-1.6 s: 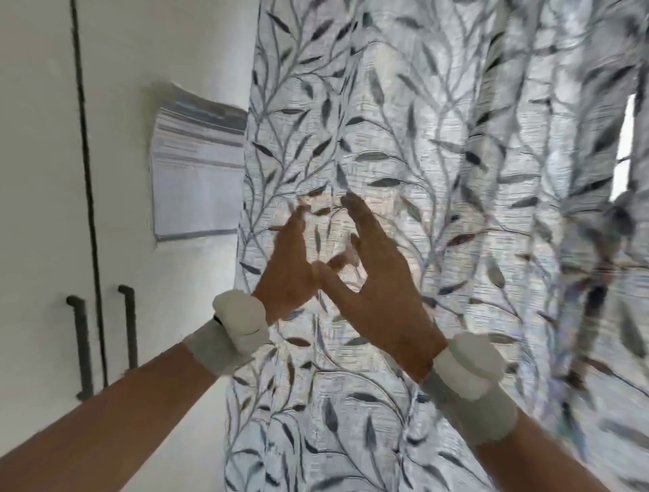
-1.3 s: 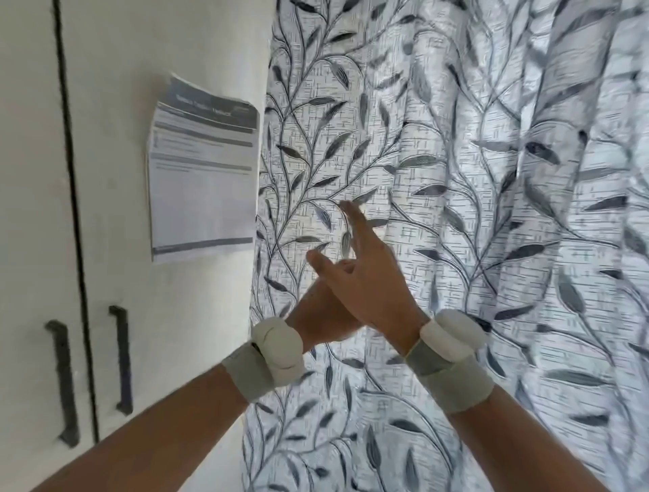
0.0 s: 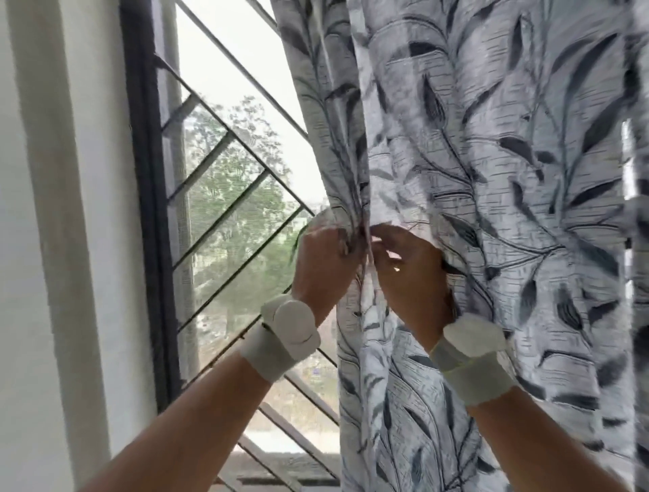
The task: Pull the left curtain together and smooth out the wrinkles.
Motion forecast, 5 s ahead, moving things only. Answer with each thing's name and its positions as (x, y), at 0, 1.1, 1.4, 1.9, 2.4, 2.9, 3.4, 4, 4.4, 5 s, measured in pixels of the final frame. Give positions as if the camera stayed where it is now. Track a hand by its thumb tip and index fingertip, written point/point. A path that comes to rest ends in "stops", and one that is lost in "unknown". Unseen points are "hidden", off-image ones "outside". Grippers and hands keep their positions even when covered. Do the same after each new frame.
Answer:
grey leaf-patterned curtain: (467, 243) (372, 249) (369, 251) (371, 237) (365, 218) (368, 214) (382, 231) (392, 235) stops
left hand: (361, 231)/(353, 253) (256, 264)/(269, 278) (242, 265)/(223, 257) (252, 351)/(258, 319) (221, 226)/(227, 239) (229, 248)/(229, 260) (231, 314)/(247, 308) (235, 239)/(235, 273) (236, 245)/(222, 275) (240, 295)/(245, 303)
right hand: (378, 244)/(368, 229) (286, 233)/(280, 240) (266, 254)/(275, 251) (249, 283)/(241, 272) (262, 267)/(286, 228) (277, 222)/(280, 234) (218, 275)/(227, 289) (265, 279)/(302, 238) (295, 245)/(306, 243) (258, 279)/(252, 282)

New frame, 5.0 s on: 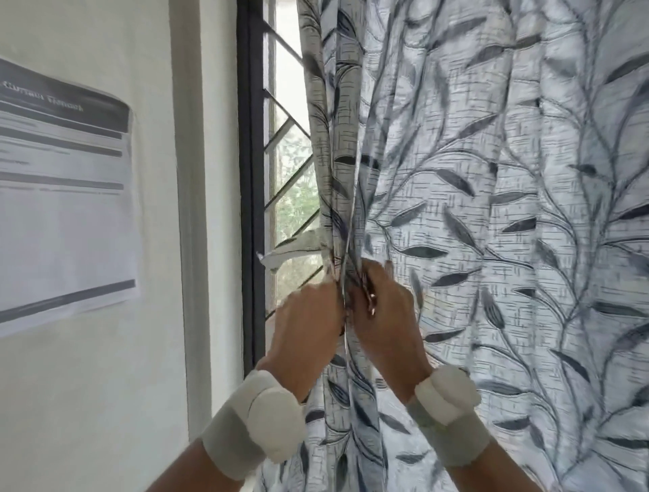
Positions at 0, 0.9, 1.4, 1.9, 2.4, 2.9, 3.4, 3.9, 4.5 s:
grey leaf-patterned curtain: (477, 243) (466, 253) (442, 254) (469, 257) (461, 248) (411, 246) (471, 246) (438, 255) (439, 247)
left hand: (333, 289)/(337, 296) (354, 241)/(341, 273) (363, 265)/(352, 295) (367, 341)/(362, 346) (359, 238)/(356, 265) (371, 248)/(364, 265) (368, 255)/(352, 274) (369, 328)/(366, 334) (380, 236)/(379, 262)
right hand: (352, 276)/(346, 277) (398, 250)/(464, 228) (371, 276)/(375, 258) (343, 285)/(353, 265) (370, 283)/(387, 263) (407, 243)/(413, 238) (399, 263)/(414, 266) (355, 285)/(360, 278) (404, 271)/(425, 250)

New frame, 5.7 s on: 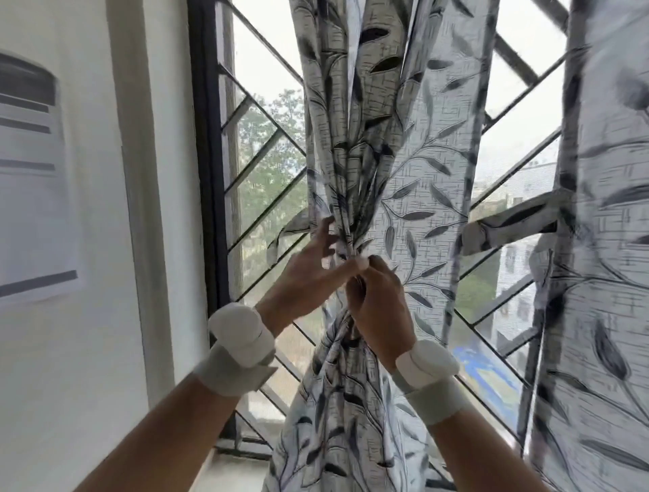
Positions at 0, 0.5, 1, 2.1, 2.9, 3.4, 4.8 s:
grey leaf-patterned curtain: (375, 233) (363, 235) (360, 229) (353, 221) (361, 218) (360, 216) (362, 207)
leaf-patterned fabric curtain strap: (288, 233) (288, 233) (288, 233) (288, 233) (314, 211) (306, 213) (368, 211)
left hand: (372, 260)/(354, 230) (363, 224)/(369, 238) (355, 275)/(361, 287) (350, 227)/(345, 218) (339, 229)/(335, 218) (342, 202)/(379, 220) (354, 216)/(342, 194)
right hand: (353, 274)/(349, 265) (370, 221)/(395, 213) (354, 250)/(351, 252) (367, 224)/(354, 236) (370, 233)/(355, 234) (373, 228)/(355, 219) (382, 209)/(404, 187)

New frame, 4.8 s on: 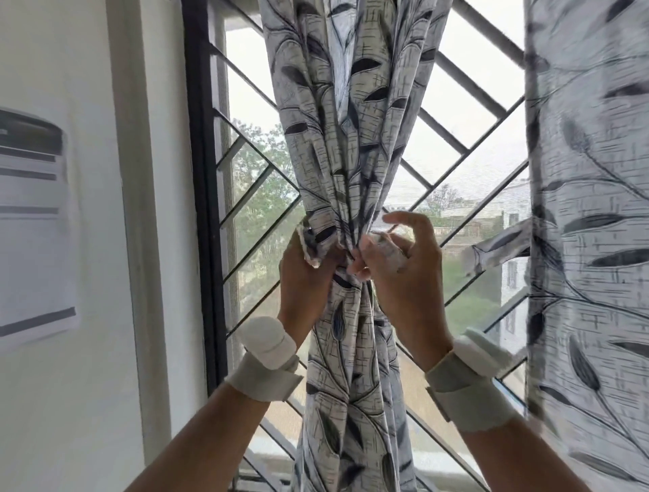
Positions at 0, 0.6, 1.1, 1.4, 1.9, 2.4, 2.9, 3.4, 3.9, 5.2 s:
grey leaf-patterned curtain: (347, 238) (348, 240) (347, 241) (344, 240) (339, 238) (349, 246) (358, 255) (325, 247) (153, 250) outside
leaf-patterned fabric curtain strap: (345, 246) (347, 254) (374, 247) (381, 235) (357, 239) (370, 246) (362, 253) hidden hidden (216, 257)
left hand: (340, 246)/(328, 226) (343, 272)/(337, 245) (379, 240)/(381, 233) (375, 223)/(365, 224) (367, 226)/(364, 231) (384, 245)/(381, 239) (352, 258)/(348, 243) (355, 222)/(347, 216) (174, 211)/(177, 206) (151, 215)/(133, 196)
right hand: (364, 240)/(382, 219) (351, 251)/(360, 236) (367, 259)/(362, 244) (416, 227)/(412, 228) (378, 249)/(375, 226) (399, 250)/(394, 234) (353, 211)/(331, 232) (318, 223)/(306, 228) (162, 220)/(159, 219) (236, 221)/(260, 202)

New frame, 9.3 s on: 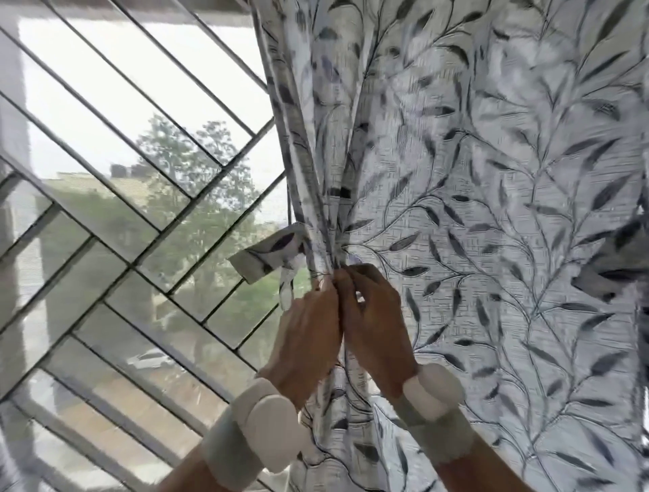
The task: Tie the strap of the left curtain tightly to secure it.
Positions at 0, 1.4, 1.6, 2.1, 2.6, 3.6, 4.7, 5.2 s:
grey leaf-patterned curtain: (461, 243) (447, 258) (445, 277) (442, 288) (455, 251) (419, 247) (429, 232) (397, 234)
left hand: (334, 302)/(340, 305) (337, 246)/(344, 273) (332, 266)/(319, 282) (331, 323)/(331, 330) (351, 248)/(337, 264) (335, 275)/(332, 281) (364, 243)/(362, 270) (386, 247)/(357, 270)
right hand: (339, 271)/(327, 271) (393, 248)/(400, 245) (386, 264)/(392, 254) (323, 284)/(327, 287) (336, 302)/(329, 299) (368, 260)/(378, 244) (357, 295)/(352, 289) (397, 236)/(406, 244)

